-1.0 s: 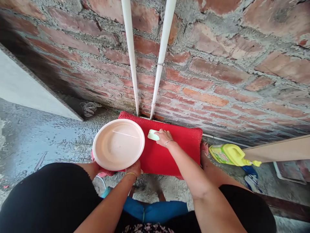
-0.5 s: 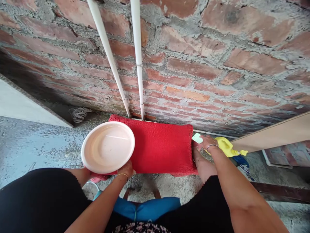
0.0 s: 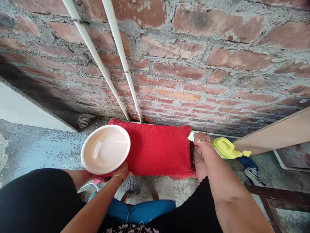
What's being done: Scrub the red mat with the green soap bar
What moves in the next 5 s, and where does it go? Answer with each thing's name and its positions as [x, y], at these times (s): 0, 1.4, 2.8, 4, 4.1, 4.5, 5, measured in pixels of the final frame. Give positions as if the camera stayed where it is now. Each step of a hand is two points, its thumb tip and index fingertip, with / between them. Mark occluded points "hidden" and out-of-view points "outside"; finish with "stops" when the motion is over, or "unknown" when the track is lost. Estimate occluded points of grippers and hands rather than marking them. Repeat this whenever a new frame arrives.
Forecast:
green soap bar: [193, 137] [178, 157] [147, 158] [150, 150] [150, 148] [144, 150] [147, 148]
left hand: [130, 174]/[126, 168] [134, 181]/[132, 170] [153, 162]/[146, 155] [151, 156]/[151, 147] [152, 153]/[150, 145] [149, 156]/[144, 146] [153, 153]/[147, 146]
right hand: [194, 142]/[193, 137] [184, 163]/[179, 156] [182, 165]/[177, 156] [183, 161]/[179, 152] stops

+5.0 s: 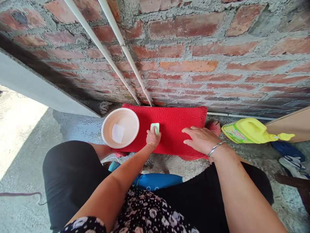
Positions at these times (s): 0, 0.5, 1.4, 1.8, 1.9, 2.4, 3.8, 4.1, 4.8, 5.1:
green soap bar: [155, 129] [153, 126] [186, 145] [154, 121] [171, 128] [152, 119] [154, 114] [195, 145] [169, 151] [154, 139]
left hand: [161, 133]/[155, 127] [158, 129]/[153, 124] [183, 150]/[184, 140] [160, 123]/[155, 119] [174, 135]/[171, 128] [159, 122]/[154, 118] [160, 116]/[155, 114] [194, 152]/[195, 141] [170, 160]/[169, 148] [159, 145]/[156, 137]
right hand: [186, 140]/[183, 132] [189, 139]/[186, 131] [190, 138]/[187, 130] [190, 138]/[187, 129] [190, 138]/[187, 130] [190, 138]/[187, 129] [193, 137]/[189, 129] [193, 134]/[189, 128] [186, 137]/[184, 129] [185, 137]/[183, 129]

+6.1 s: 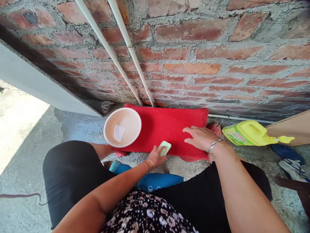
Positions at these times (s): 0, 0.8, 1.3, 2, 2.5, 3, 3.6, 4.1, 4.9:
green soap bar: [164, 149] [154, 125] [156, 114] [175, 155] [150, 161] [159, 156] [196, 137] [182, 133] [212, 127]
left hand: [166, 157]/[165, 147] [160, 130]/[155, 125] [162, 118]/[157, 115] [171, 164]/[175, 155] [147, 168]/[148, 162] [157, 162]/[160, 155] [144, 154]/[144, 147] [141, 151]/[138, 148] [141, 150]/[139, 147]
right hand: [186, 139]/[184, 131] [197, 136]/[194, 127] [193, 138]/[190, 130] [182, 149]/[178, 137] [151, 173]/[148, 153] [162, 163]/[158, 149] [199, 142]/[195, 135] [188, 137]/[182, 128] [212, 131]/[212, 123]

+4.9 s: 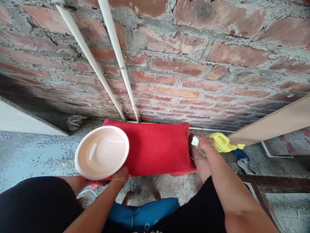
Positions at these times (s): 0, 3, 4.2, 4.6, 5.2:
green soap bar: [196, 141] [159, 132] [194, 140] [173, 149] [185, 143]
right hand: [197, 145]/[195, 137] [160, 139]/[160, 131] [196, 146]/[195, 138] [180, 154]/[175, 143] [192, 149]/[188, 139]

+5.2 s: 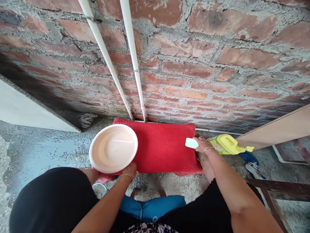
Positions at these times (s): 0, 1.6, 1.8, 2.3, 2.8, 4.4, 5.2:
green soap bar: [192, 143] [176, 160] [164, 147] [167, 135] [177, 158] hidden [191, 138]
left hand: [138, 173]/[134, 170] [137, 173]/[135, 170] [138, 174]/[136, 169] [145, 172]/[144, 167] [147, 178]/[148, 172] [141, 174]/[140, 165] [139, 171]/[140, 165]
right hand: [198, 149]/[195, 139] [182, 167]/[177, 156] [168, 153]/[166, 144] [171, 142]/[169, 134] [181, 167]/[178, 154] unknown

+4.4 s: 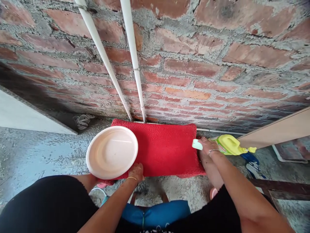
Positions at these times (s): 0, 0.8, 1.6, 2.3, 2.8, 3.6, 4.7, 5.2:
green soap bar: hidden [193, 139] [138, 128] [188, 133] [139, 131] [165, 132] [159, 136] [177, 137]
left hand: [142, 178]/[140, 168] [140, 175]/[140, 168] [139, 174]/[140, 169] [141, 172]/[142, 168] [140, 172]/[141, 169] stops

